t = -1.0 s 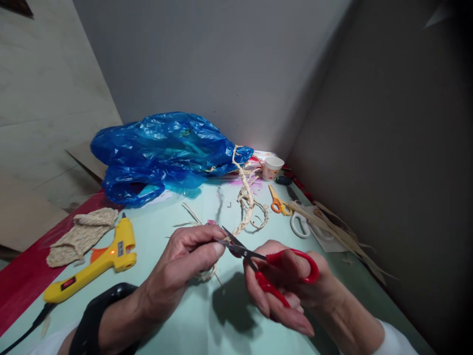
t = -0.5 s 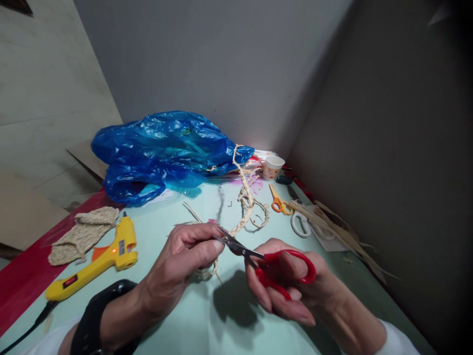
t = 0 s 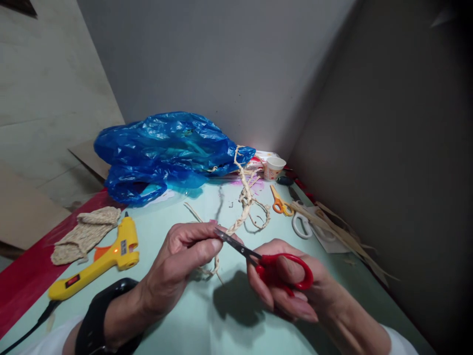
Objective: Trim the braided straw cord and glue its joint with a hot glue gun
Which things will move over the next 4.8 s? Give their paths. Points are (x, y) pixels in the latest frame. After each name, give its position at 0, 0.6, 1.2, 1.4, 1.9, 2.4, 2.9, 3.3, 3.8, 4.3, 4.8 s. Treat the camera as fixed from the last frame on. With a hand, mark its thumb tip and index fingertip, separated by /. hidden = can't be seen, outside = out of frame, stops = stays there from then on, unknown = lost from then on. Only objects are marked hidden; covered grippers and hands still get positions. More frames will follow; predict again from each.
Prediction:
red-handled scissors: (263, 262) (278, 239) (251, 249) (250, 245) (247, 238) (267, 223) (276, 213) (289, 207) (293, 206) (270, 227) (247, 242)
braided straw cord: (244, 213) (238, 206) (237, 207) (234, 207) (233, 207) (247, 214) (256, 216) (266, 214) (269, 214) (251, 216) (241, 215)
left hand: (222, 243)/(234, 247) (222, 222)/(237, 235) (223, 232)/(233, 233) (223, 234)/(236, 230) (220, 233)/(234, 224) (231, 244)/(248, 236) (238, 245)/(249, 251) (239, 250)/(246, 263) (237, 248)/(241, 261) (230, 235)/(234, 249) (229, 236)/(235, 246)
right hand: (276, 252)/(264, 305) (270, 261)/(265, 259) (252, 258)/(263, 257) (254, 255)/(259, 252) (257, 244)/(258, 256) (246, 233)/(251, 236) (258, 222)/(262, 215) (270, 211)/(275, 207) (276, 205)/(280, 202) (263, 230)/(262, 220) (252, 252)/(253, 245)

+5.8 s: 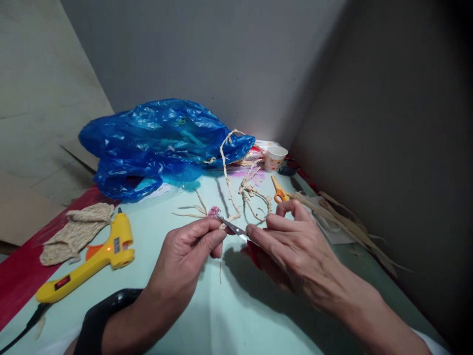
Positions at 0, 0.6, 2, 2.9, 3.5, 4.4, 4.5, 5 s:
red-handled scissors: (244, 237) (267, 215) (336, 185) (309, 193) (291, 200) (272, 212) (272, 213) (264, 221)
braided straw cord: (236, 211) (247, 216) (275, 197) (258, 204) (256, 215) (254, 213) (254, 214) (247, 208)
left hand: (224, 229)/(220, 255) (236, 242)/(242, 261) (217, 220)/(219, 223) (185, 206)/(203, 207) (208, 228)/(213, 244) (236, 256)/(226, 282) (236, 260)/(226, 284) (238, 244)/(234, 266)
right hand: (256, 244)/(250, 246) (244, 229)/(252, 215) (311, 182)/(322, 181) (288, 194)/(300, 190) (272, 203)/(284, 197) (250, 223)/(267, 207) (250, 223)/(268, 207) (241, 236)/(257, 215)

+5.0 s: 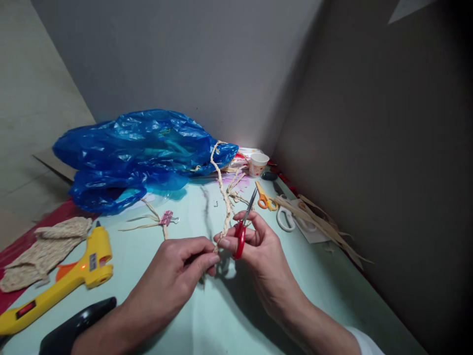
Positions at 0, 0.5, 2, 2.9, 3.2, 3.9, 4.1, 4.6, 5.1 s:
red-handled scissors: (242, 227) (246, 226) (231, 238) (221, 246) (223, 242) (222, 242) (222, 241) (220, 243) (222, 247)
braided straw cord: (228, 215) (228, 220) (215, 221) (206, 210) stops
left hand: (219, 251)/(215, 274) (219, 261)/(212, 289) (220, 246)/(214, 232) (202, 243)/(203, 241) (201, 243)/(205, 243) (197, 243)/(201, 239) (198, 245)/(203, 239) (198, 242)/(201, 241) (195, 239)/(202, 236)
right hand: (219, 243)/(237, 221) (226, 234)/(242, 220) (207, 250)/(225, 227) (226, 257)/(228, 247) (229, 252)/(228, 236) (231, 243)/(226, 227) (230, 244)/(226, 227) (228, 243)/(219, 233) (229, 254)/(223, 239)

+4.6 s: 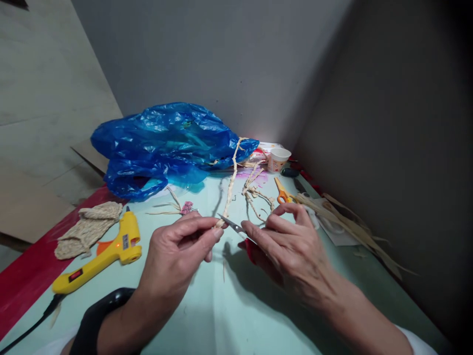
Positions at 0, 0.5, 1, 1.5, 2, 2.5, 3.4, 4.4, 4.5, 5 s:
red-handled scissors: (243, 235) (245, 239) (244, 237) (243, 238) (245, 241) (246, 241) (263, 224) (253, 233) (251, 235) (250, 237)
left hand: (222, 232)/(225, 231) (219, 229)/(227, 226) (218, 228)/(225, 226) (215, 226)/(224, 220) (215, 226)/(223, 217) (213, 225)/(225, 218) (220, 227)/(227, 233) (216, 228)/(227, 229) (217, 229)/(230, 227) (217, 232)/(233, 227)
right hand: (251, 236)/(242, 225) (251, 246)/(246, 232) (251, 249)/(246, 236) (250, 245)/(247, 242) (254, 248)/(248, 236) (252, 244)/(248, 238) (246, 234)/(244, 227) (258, 244)/(253, 227) (259, 243)/(255, 228) (258, 239)/(250, 225)

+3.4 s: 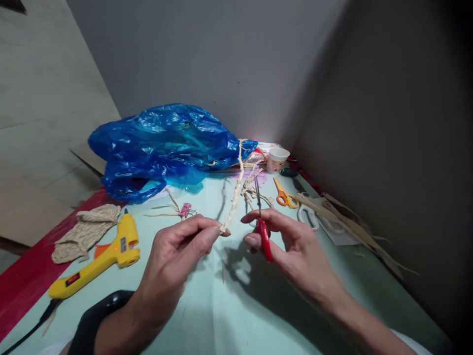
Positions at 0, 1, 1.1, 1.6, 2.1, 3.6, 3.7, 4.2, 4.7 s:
red-handled scissors: (262, 225) (252, 234) (250, 236) (249, 238) (248, 239) (248, 236) (251, 237) (264, 221) (267, 223)
braided straw cord: (234, 204) (232, 202) (234, 203) (234, 203) (233, 203) (236, 206) (237, 207) (235, 209) (243, 213)
left hand: (218, 229)/(225, 234) (214, 229)/(225, 231) (215, 230)/(228, 228) (215, 234)/(231, 229) (217, 229)/(225, 229) (222, 234)/(233, 244) (223, 233)/(230, 244) (227, 233)/(232, 243) (224, 236)/(229, 242)
right hand: (244, 235)/(243, 228) (258, 246)/(252, 228) (258, 245)/(254, 229) (257, 240)/(249, 226) (256, 241)/(248, 226) (256, 233)/(250, 230) (256, 233)/(252, 232) (239, 234)/(243, 220) (237, 241)/(251, 223)

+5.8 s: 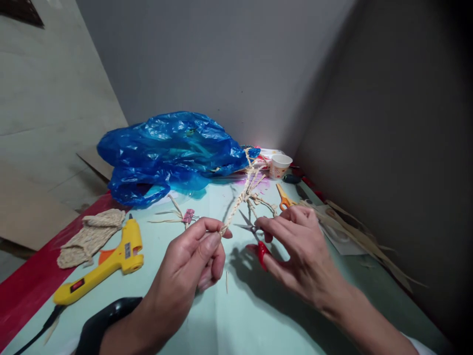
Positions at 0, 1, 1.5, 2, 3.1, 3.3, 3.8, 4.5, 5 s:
red-handled scissors: (258, 242) (275, 224) (267, 232) (289, 246) (260, 258) (270, 256) (262, 261) (251, 258) (293, 194)
braided straw cord: (236, 206) (239, 210) (228, 199) hidden (263, 210) (268, 212) (268, 220) (261, 217) (240, 186)
left hand: (224, 231)/(231, 241) (225, 234)/(232, 244) (217, 229)/(209, 226) unknown
right hand: (258, 243)/(256, 232) (265, 230)/(261, 227) (274, 244)/(270, 229) (286, 256)/(294, 247) (262, 278)/(248, 252) (277, 278)/(250, 245) (250, 278)/(254, 256) (252, 263)/(236, 249) (286, 197)/(287, 192)

